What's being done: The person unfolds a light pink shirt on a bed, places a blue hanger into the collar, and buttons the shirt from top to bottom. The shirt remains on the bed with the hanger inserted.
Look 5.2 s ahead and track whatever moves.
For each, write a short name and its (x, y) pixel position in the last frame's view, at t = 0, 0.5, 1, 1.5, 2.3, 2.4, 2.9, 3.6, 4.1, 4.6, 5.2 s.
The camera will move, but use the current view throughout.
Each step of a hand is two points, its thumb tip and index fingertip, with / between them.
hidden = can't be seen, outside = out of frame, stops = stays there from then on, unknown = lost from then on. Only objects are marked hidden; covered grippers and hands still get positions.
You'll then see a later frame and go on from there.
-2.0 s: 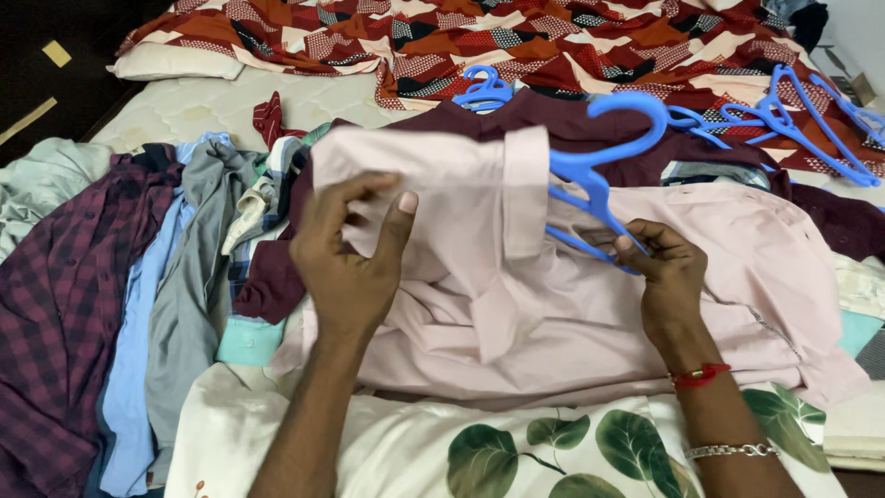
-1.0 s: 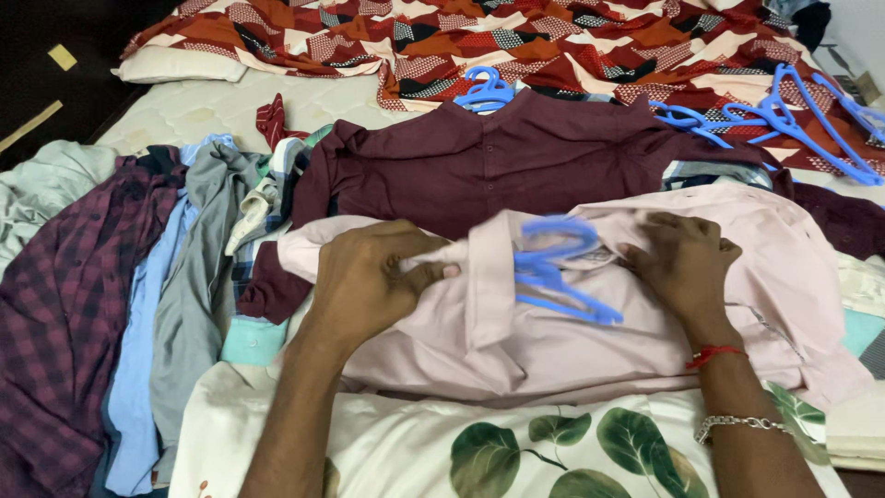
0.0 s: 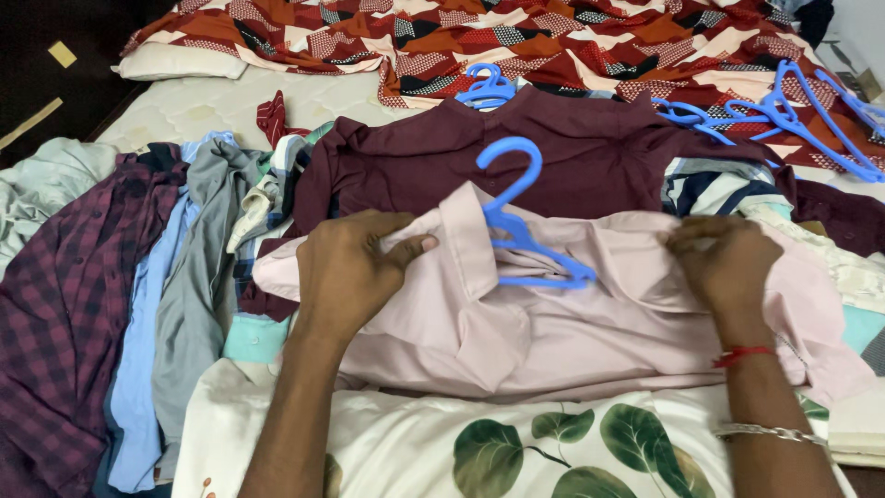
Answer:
light pink shirt: (546, 315) (533, 283) (537, 288) (536, 295) (530, 309) (527, 310) (511, 309) (544, 301) (538, 301) (538, 299) (534, 293)
blue plastic hanger: (514, 228) (457, 154) (501, 170) (509, 177) (528, 186) (526, 187) (506, 190) (504, 188) (530, 171) (534, 160) (535, 175)
left hand: (433, 244)/(407, 220) (398, 208)/(366, 196) (422, 219)/(409, 205) (434, 233)/(426, 216) (459, 240)/(452, 222) (452, 237)/(446, 221) (434, 233)/(428, 213) (429, 236)/(424, 211) (396, 226)/(385, 244) (415, 234)/(392, 233) (391, 241)/(382, 207)
right hand: (674, 237)/(673, 234) (725, 277)/(728, 284) (613, 243)/(639, 202) (631, 218)/(651, 189) (577, 238)/(596, 167) (565, 243)/(589, 163) (538, 287)/(547, 192) (702, 236)/(711, 203) (703, 225)/(704, 236) (700, 213)/(697, 222) (718, 218)/(695, 207)

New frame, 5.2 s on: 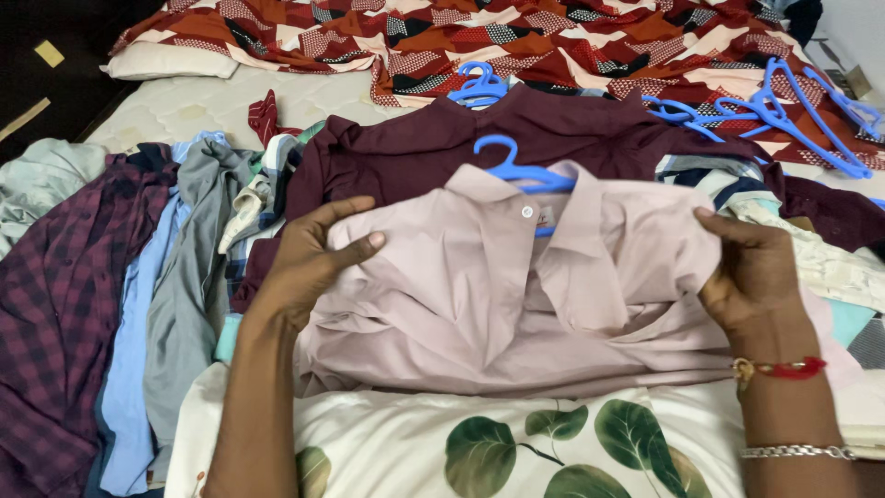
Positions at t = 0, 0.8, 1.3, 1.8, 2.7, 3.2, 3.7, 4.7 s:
light pink shirt: (526, 290) (515, 301) (518, 300) (528, 307) (518, 308) (520, 309) (508, 307) (503, 318)
blue plastic hanger: (523, 174) (494, 229) stops
left hand: (382, 241)/(373, 207) (394, 271)/(378, 224) (515, 348)/(496, 315) (505, 333)/(486, 318) (487, 285)/(513, 247) (486, 279)/(493, 270) (466, 316)/(474, 303) (493, 278)/(484, 276)
right hand: (706, 214)/(683, 203) (638, 251)/(659, 204) (522, 313)/(527, 286) (551, 295)/(571, 311) (525, 287)/(522, 273) (541, 278)/(543, 277) (549, 301)/(540, 302) (530, 286)/(520, 297)

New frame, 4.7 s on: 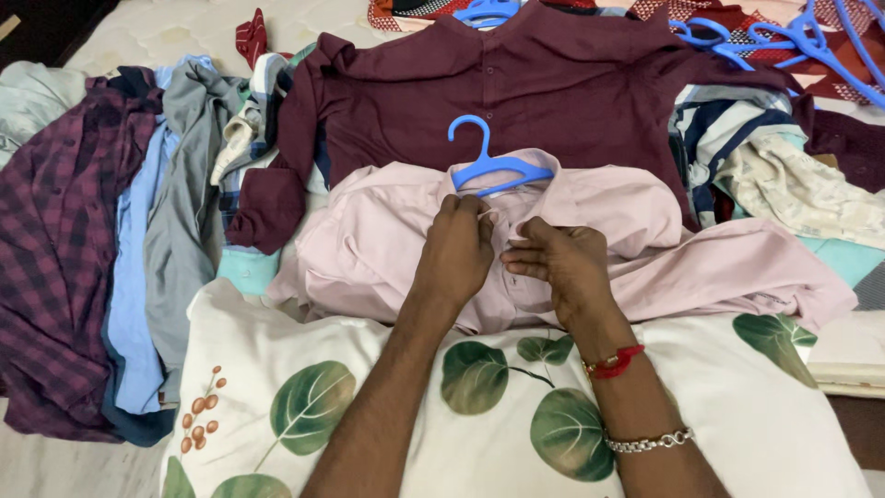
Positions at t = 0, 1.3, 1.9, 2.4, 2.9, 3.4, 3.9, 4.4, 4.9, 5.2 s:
left hand: (491, 214)/(482, 212) (497, 229)/(496, 217) (499, 228)/(491, 217) (492, 232)/(486, 221) (500, 229)/(483, 220) (497, 229)/(484, 228) (498, 222)/(490, 222) (498, 227)/(492, 222) (504, 228)/(502, 228) (501, 221)/(498, 224)
right hand: (530, 223)/(520, 234) (514, 243)/(509, 239) (520, 239)/(510, 241) (518, 232)/(521, 241) (513, 233)/(504, 240) (513, 229)/(502, 238) (512, 234)/(507, 233) (520, 228)/(514, 230) (512, 225)/(511, 233) (522, 222)/(511, 228)

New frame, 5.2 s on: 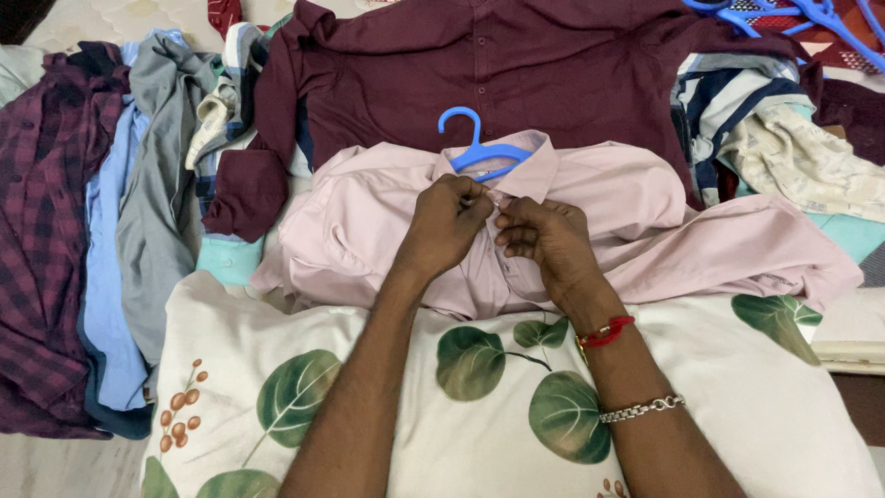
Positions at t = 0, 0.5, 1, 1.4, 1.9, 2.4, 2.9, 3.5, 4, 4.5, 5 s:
light pink shirt: (488, 243) (492, 238) (494, 239) (498, 238) (498, 241) (511, 239) (518, 240) stops
left hand: (489, 203)/(486, 206) (484, 195)/(481, 205) (492, 204)/(482, 205) (485, 213)/(501, 155) (487, 247)/(473, 243) (514, 265)/(486, 249) (515, 268)/(494, 254) (521, 254)/(505, 241) (518, 234)/(516, 226) (518, 244)/(507, 224) (520, 243)/(510, 239)
right hand: (511, 204)/(500, 210) (499, 207)/(507, 203) (503, 209)/(508, 200) (519, 203)/(522, 184) (505, 234)/(514, 226) (526, 227)/(524, 224) (535, 266)/(540, 263) (538, 255)/(530, 251) (542, 240)/(533, 221) (536, 239)/(531, 216) (539, 237)/(534, 213)

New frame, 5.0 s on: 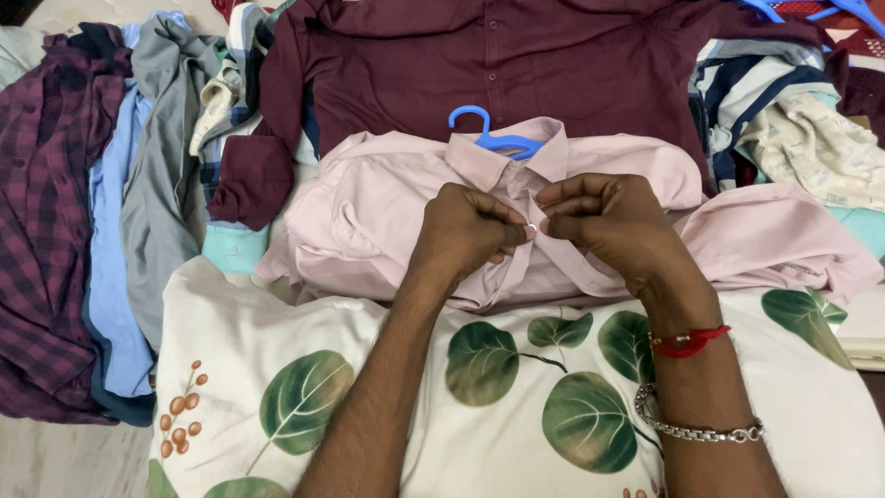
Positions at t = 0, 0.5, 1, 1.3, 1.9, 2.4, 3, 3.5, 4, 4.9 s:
left hand: (529, 235)/(519, 230) (519, 226)/(515, 222) (518, 227)/(523, 219) (525, 218)/(524, 215) (514, 212)/(512, 202) (516, 211)/(510, 194) (525, 204)/(508, 193) (523, 199)/(501, 198) (528, 208)/(516, 188) (534, 267)/(528, 232)
right hand: (548, 229)/(544, 204) (547, 237)/(541, 206) (542, 225)/(538, 201) (531, 236)/(531, 206) (525, 232)/(534, 210) (526, 230)/(537, 212) (526, 225)/(535, 201) (531, 223)/(534, 204) (543, 212)/(538, 195) (528, 216)/(526, 194)

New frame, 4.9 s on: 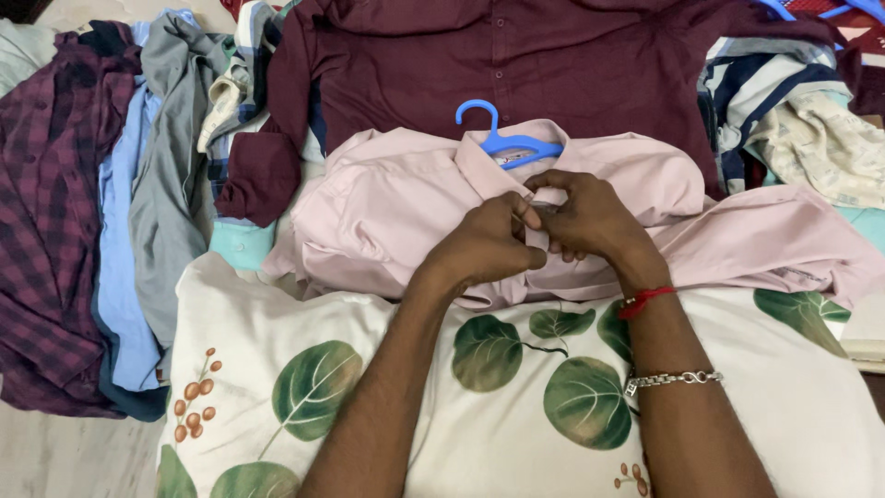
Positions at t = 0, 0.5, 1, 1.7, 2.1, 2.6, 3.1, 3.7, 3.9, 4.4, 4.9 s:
light pink shirt: (532, 235) (538, 218) (527, 162) (542, 207) (531, 206) (537, 208) (526, 204) stops
blue plastic hanger: (503, 142) (491, 98) (530, 92) (475, 103) stops
left hand: (536, 263)/(530, 228) (551, 256)/(511, 205) (500, 204)/(494, 184) (524, 225)/(506, 197) (515, 214)/(500, 208) (520, 226)/(500, 237) (507, 232)/(496, 238) (507, 240)/(489, 236) (509, 244)/(493, 247) (512, 233)/(494, 256) (518, 232)/(495, 255)
right hand: (530, 212)/(529, 190) (553, 141)/(566, 133) (581, 117)/(629, 55) (615, 222)/(634, 216) (543, 245)/(564, 245) (558, 213)/(570, 211) (535, 243)/(540, 242) (549, 249)/(543, 244) (549, 249)/(544, 250) (537, 245)/(538, 239) (541, 242)/(536, 237)

